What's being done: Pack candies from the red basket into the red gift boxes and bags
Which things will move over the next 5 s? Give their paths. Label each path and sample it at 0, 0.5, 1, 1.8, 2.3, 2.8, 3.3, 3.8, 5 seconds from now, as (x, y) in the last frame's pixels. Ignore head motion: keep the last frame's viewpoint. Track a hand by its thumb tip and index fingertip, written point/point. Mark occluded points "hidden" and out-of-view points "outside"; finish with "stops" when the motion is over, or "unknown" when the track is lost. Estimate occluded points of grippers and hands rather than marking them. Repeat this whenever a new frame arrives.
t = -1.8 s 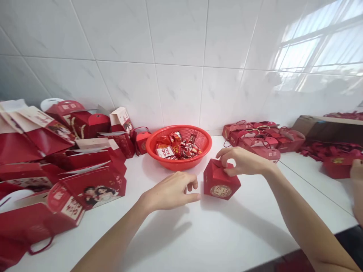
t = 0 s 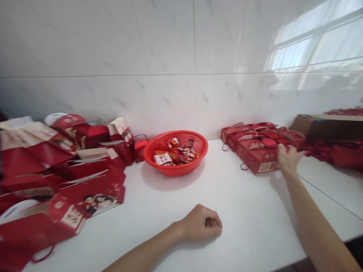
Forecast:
red gift bag with cartoon wedding couple: (95, 194) (95, 194) (95, 194) (185, 215) (181, 202) (179, 205) (179, 207) (180, 206) (181, 202)
left hand: (217, 233)/(222, 236) (161, 189)/(166, 189) (65, 185)/(64, 182) (178, 179)/(182, 180) (178, 151)/(178, 151) (188, 163)/(191, 156) (176, 157)/(182, 148) unknown
right hand: (281, 142)/(278, 141) (201, 230)/(188, 222) (198, 236)/(186, 228) (190, 227)/(185, 200) (191, 218)/(190, 194) (191, 221)/(189, 195) (191, 222)/(189, 197) (193, 219)/(190, 195) (193, 215)/(190, 193)

